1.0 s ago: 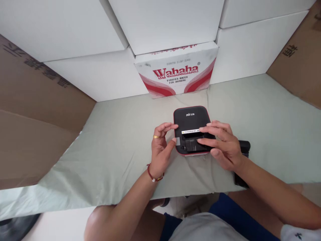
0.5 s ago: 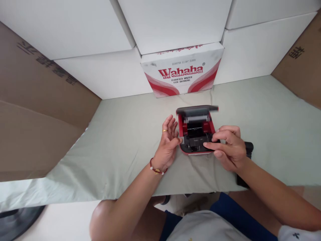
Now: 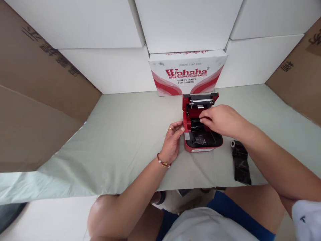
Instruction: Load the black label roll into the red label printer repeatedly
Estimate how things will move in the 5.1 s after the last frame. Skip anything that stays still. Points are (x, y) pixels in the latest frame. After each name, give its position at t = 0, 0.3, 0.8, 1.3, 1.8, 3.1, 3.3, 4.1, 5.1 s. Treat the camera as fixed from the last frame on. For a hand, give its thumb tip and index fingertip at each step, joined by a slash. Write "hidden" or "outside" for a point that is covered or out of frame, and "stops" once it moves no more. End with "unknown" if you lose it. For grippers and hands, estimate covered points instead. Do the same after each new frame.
black label roll: (197, 126) (196, 124) (240, 133) (226, 161) stops
black label roll: (239, 149) (239, 149) (239, 149) (240, 149) (225, 132) (198, 127) (201, 138) hidden (198, 128)
left hand: (185, 126)/(182, 123) (182, 124)/(181, 125) (184, 127)/(181, 126) (184, 128)/(181, 127) (184, 128)/(182, 128) (202, 150)/(208, 144) (202, 151)/(207, 145) (188, 136)/(182, 119) (188, 135)/(181, 118)
right hand: (202, 120)/(201, 123) (200, 124)/(198, 121) (240, 134)/(242, 133) (242, 144)/(240, 140) (224, 131)/(218, 120) (213, 103)/(202, 105) (217, 125)/(205, 122) (220, 139)/(207, 138) (211, 129)/(207, 135)

